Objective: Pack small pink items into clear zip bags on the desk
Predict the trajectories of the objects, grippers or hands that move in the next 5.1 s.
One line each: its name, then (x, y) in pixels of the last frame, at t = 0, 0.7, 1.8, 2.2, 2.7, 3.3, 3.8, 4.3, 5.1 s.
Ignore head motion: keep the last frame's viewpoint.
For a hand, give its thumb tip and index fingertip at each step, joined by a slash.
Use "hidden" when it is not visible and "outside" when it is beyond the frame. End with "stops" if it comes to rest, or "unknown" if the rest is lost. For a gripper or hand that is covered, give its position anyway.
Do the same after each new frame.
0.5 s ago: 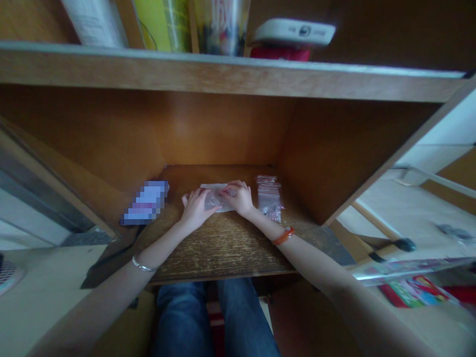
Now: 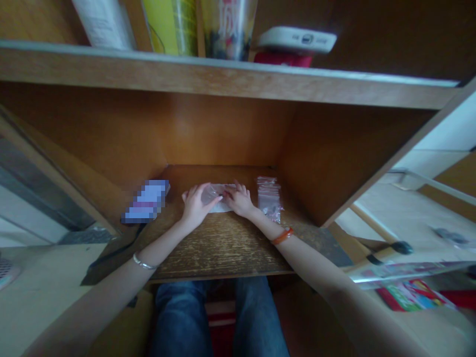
right hand: (225, 193)/(224, 187) (226, 196)/(224, 195) (229, 194)/(227, 194) (230, 194)/(231, 194) (221, 190)/(220, 187) (229, 196)/(228, 197) (228, 186)/(224, 186) (228, 193)/(228, 186) (225, 189)/(221, 182)

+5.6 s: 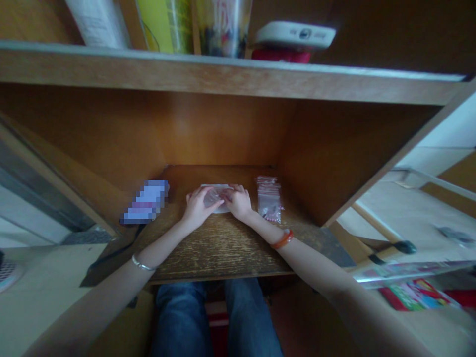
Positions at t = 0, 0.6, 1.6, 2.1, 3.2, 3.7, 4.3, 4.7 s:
small clear zip bag with pink items: (214, 197) (214, 196) (214, 203) (213, 201) (223, 202) stops
left hand: (220, 201)/(215, 190) (219, 199)/(214, 188) (214, 194)/(208, 187) (210, 188)/(208, 192) (221, 187)/(222, 194) stops

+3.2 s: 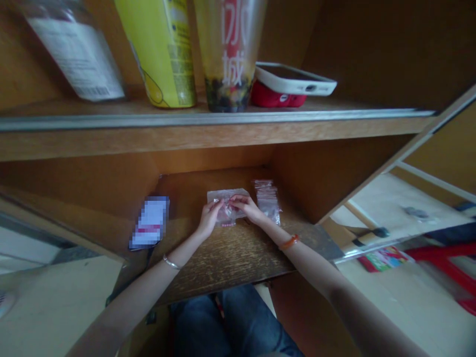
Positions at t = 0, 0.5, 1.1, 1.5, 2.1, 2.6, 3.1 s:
small clear zip bag with pink items: (227, 213) (229, 216) (228, 217) (230, 218) (241, 224) (269, 219) (269, 215)
left hand: (224, 200)/(225, 205) (228, 201)/(225, 207) (229, 203)/(227, 208) (229, 203)/(228, 210) (239, 213)/(235, 227) (241, 220)/(244, 211) (239, 220)/(242, 211)
right hand: (230, 203)/(230, 202) (228, 204)/(229, 206) (227, 206)/(228, 211) (226, 206)/(229, 213) (243, 217)/(255, 224) (271, 210)/(277, 214) (264, 205)/(277, 188)

